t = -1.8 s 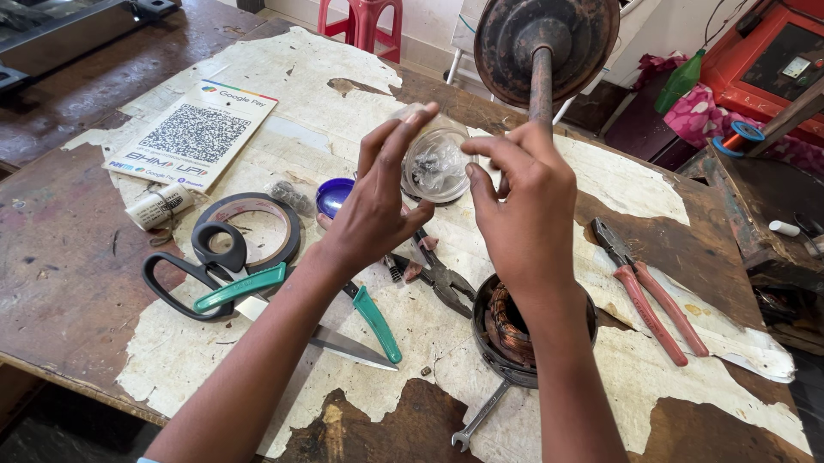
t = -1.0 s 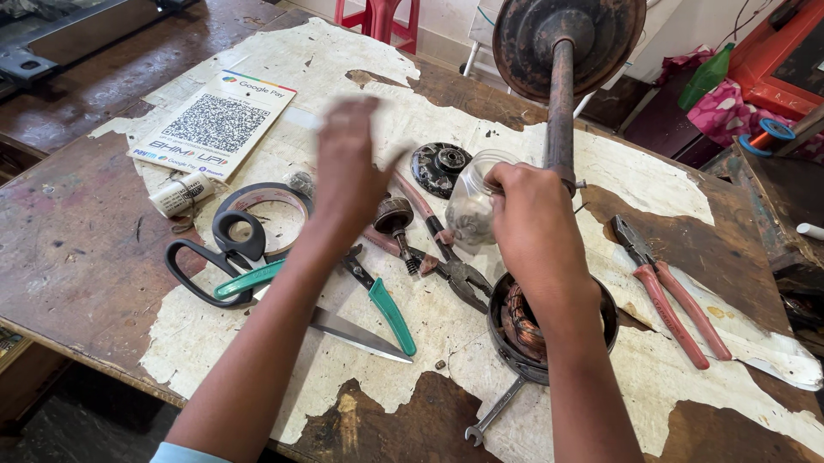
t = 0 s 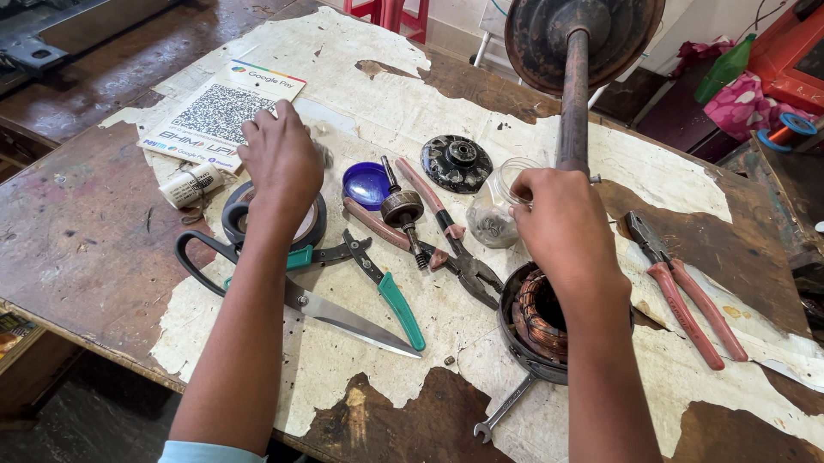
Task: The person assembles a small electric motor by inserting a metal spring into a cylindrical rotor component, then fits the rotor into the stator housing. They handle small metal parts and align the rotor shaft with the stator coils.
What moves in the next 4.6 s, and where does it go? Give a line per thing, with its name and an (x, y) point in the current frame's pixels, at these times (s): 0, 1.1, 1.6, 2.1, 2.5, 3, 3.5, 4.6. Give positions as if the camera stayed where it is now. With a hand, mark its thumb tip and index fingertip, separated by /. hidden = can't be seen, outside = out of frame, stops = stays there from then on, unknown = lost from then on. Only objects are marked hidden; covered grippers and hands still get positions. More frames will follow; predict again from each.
small plastic bag of metal parts: (319, 152) (475, 182) (476, 177) (470, 166) (473, 165) (480, 172) (483, 173) (482, 182)
left hand: (305, 137)/(286, 121) (462, 140)/(461, 143) (475, 163)/(476, 155) (463, 145)/(464, 151) (463, 145)/(471, 150) (478, 162)/(480, 158) (476, 162)/(484, 161) (492, 191)/(487, 168)
right hand: (516, 210)/(515, 195) (490, 178)/(495, 160) (514, 164)/(504, 146) (491, 182)/(494, 166) (495, 171)/(497, 156) (500, 183)/(503, 172) (500, 181)/(503, 171) (505, 188)/(510, 184)

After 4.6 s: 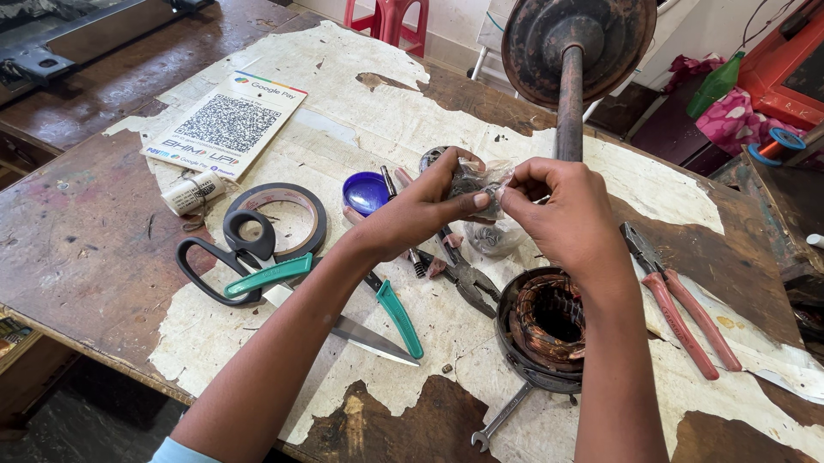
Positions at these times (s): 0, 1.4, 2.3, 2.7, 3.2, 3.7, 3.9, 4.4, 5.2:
small plastic bag of metal parts: (479, 188) (472, 183) (351, 136) (332, 143) (347, 158) (346, 161) (341, 161) (325, 160) (294, 159)
small metal spring rings: hidden (495, 190) (512, 188) (518, 182) (518, 182) (513, 184) (511, 184) (511, 178) (487, 173)
left hand: (489, 197)/(484, 175) (483, 191)/(476, 171) (354, 148)/(354, 129) (311, 154)/(331, 142) (335, 166)/(341, 161) (341, 165)/(338, 164) (338, 165)/(333, 167) (367, 141)/(351, 107) (479, 181)/(486, 162)
right hand: (501, 194)/(507, 190) (503, 188)/(500, 196) (516, 181)/(520, 181) (523, 175)/(525, 175) (519, 177)/(523, 176) (518, 178)/(520, 178) (517, 179)/(519, 179) (514, 177)/(520, 172) (496, 173)/(493, 164)

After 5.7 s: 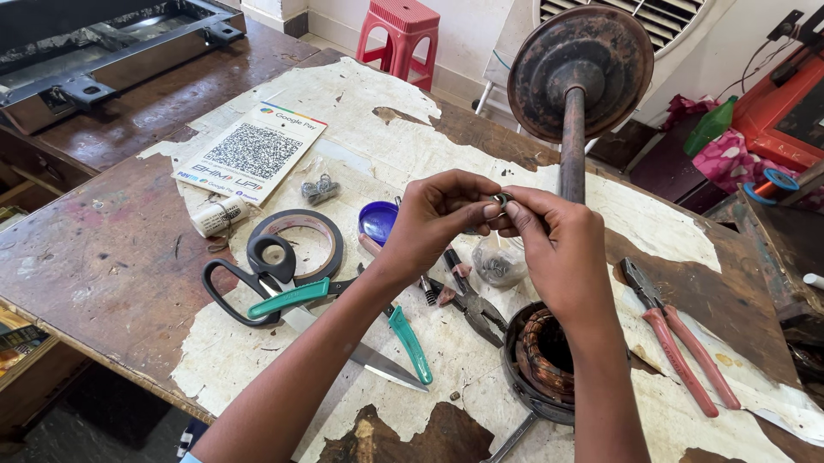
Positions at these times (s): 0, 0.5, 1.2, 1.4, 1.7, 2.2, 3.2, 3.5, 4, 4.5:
small metal spring rings: (503, 201) (491, 210) (491, 203) (494, 202) (494, 206) (500, 204) (469, 251) (459, 244) (463, 230) (464, 226)
cylindrical rotor with shaft: (427, 287) (427, 287) (427, 287) (427, 287) (427, 287) (427, 287) (427, 235) (415, 222) (422, 223) (426, 220)
left hand: (487, 206)/(496, 189) (480, 199)/(486, 194) (484, 198)/(486, 188) (485, 198)/(492, 195) (487, 199)/(493, 195) (469, 184)/(467, 169) (436, 191)/(422, 221) (407, 171)/(418, 206) (410, 176)/(426, 207) (416, 172)/(427, 205)
right hand: (509, 209)/(503, 188) (479, 229)/(490, 189) (498, 219)/(495, 198) (496, 218)/(495, 197) (490, 219)/(493, 192) (494, 214)/(498, 186) (465, 265)/(464, 249) (457, 259)/(455, 237) (464, 241)/(458, 215) (471, 235)/(458, 214)

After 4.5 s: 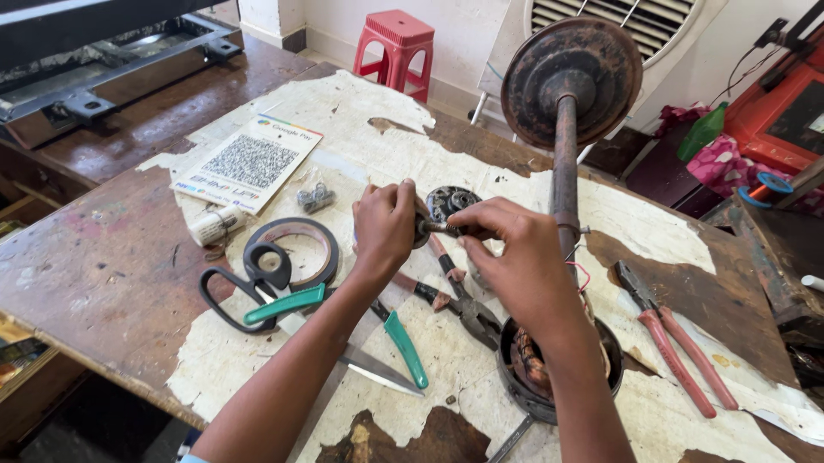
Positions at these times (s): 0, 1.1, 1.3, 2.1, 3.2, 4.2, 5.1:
small metal spring rings: (456, 231) (446, 230) (444, 231) (435, 236) (439, 225) hidden hidden
cylindrical rotor with shaft: (418, 226) (429, 228) (428, 229) (430, 235) (430, 230) (632, 266) (625, 262)
left hand: (409, 181)/(421, 213) (417, 175)/(427, 214) (418, 175)/(427, 215) (427, 181)/(432, 215) (410, 172)/(438, 215) (520, 254)/(486, 320) (488, 318)/(517, 354)
right hand: (463, 241)/(449, 220) (461, 242)/(487, 178) (451, 245)/(451, 219) (443, 247)/(443, 222) (461, 235)/(466, 214) (709, 186)/(707, 195) (676, 189)/(672, 196)

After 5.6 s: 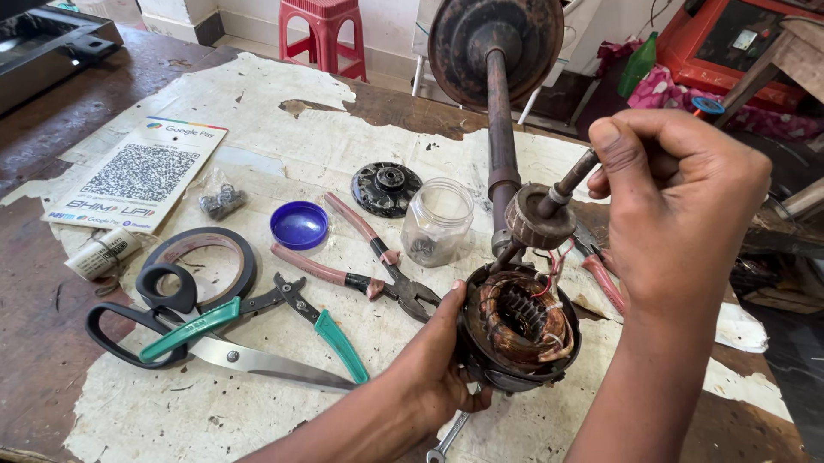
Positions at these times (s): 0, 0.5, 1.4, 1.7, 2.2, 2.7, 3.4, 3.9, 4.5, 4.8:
cylindrical rotor with shaft: (539, 216) (567, 203) (591, 231) (597, 246) (582, 251) (587, 266) (698, 298) (629, 255) (557, 290) (559, 288)
black stator housing with copper coils: (519, 325) (523, 328) (529, 317) (536, 317) (542, 317) (545, 313) (545, 317) (542, 316) stops
left hand: (458, 285)/(490, 327) (525, 330)/(493, 321) (484, 313)/(487, 304) (491, 311)/(492, 301) (498, 311)/(502, 302) (498, 309)/(506, 305) (502, 316)/(501, 310) stops
right hand: (596, 118)/(597, 122) (646, 97)/(643, 113) (693, 148)/(686, 145) (665, 131)/(671, 146) (646, 150)/(648, 161) (646, 175)/(649, 174) outside/(802, 241) (746, 167)/(736, 177) (609, 218)/(610, 217) (621, 227)/(622, 222)

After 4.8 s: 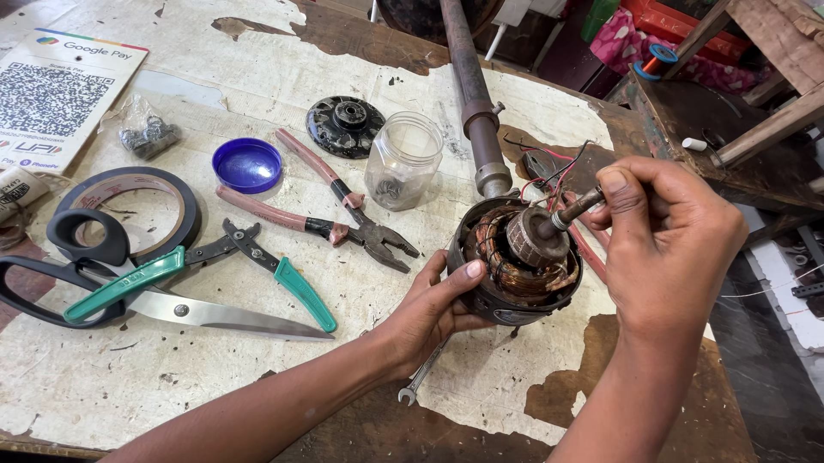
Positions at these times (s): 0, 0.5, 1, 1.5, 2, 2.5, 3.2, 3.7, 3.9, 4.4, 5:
cylindrical rotor with shaft: (538, 237) (541, 234) (547, 235) (546, 228) (549, 233) (530, 235) (528, 240) (510, 249) (515, 244) (543, 243) (550, 242)
black stator housing with copper coils: (516, 261) (517, 261) (517, 260) (516, 259) (515, 259) (512, 263) (505, 263) (497, 271) (497, 272) (514, 273) (523, 267)
left hand: (478, 266)/(472, 254) (481, 267)/(472, 256) (479, 265)/(473, 257) (478, 263)/(476, 255) (480, 267)/(476, 258) (480, 271)/(465, 256) (458, 238)/(470, 253) (476, 217)/(490, 243) (485, 224)/(490, 246) (468, 189)/(481, 221) (490, 218)/(485, 242)
right hand: (605, 172)/(606, 167) (605, 164)/(608, 164) (610, 165)/(612, 164) (601, 167)/(606, 170) (609, 168)/(614, 171) (562, 177)/(566, 176) (549, 190)/(546, 201) (504, 217)/(497, 207) (514, 223)/(506, 210) (566, 214)/(560, 203) (602, 204)/(587, 199)

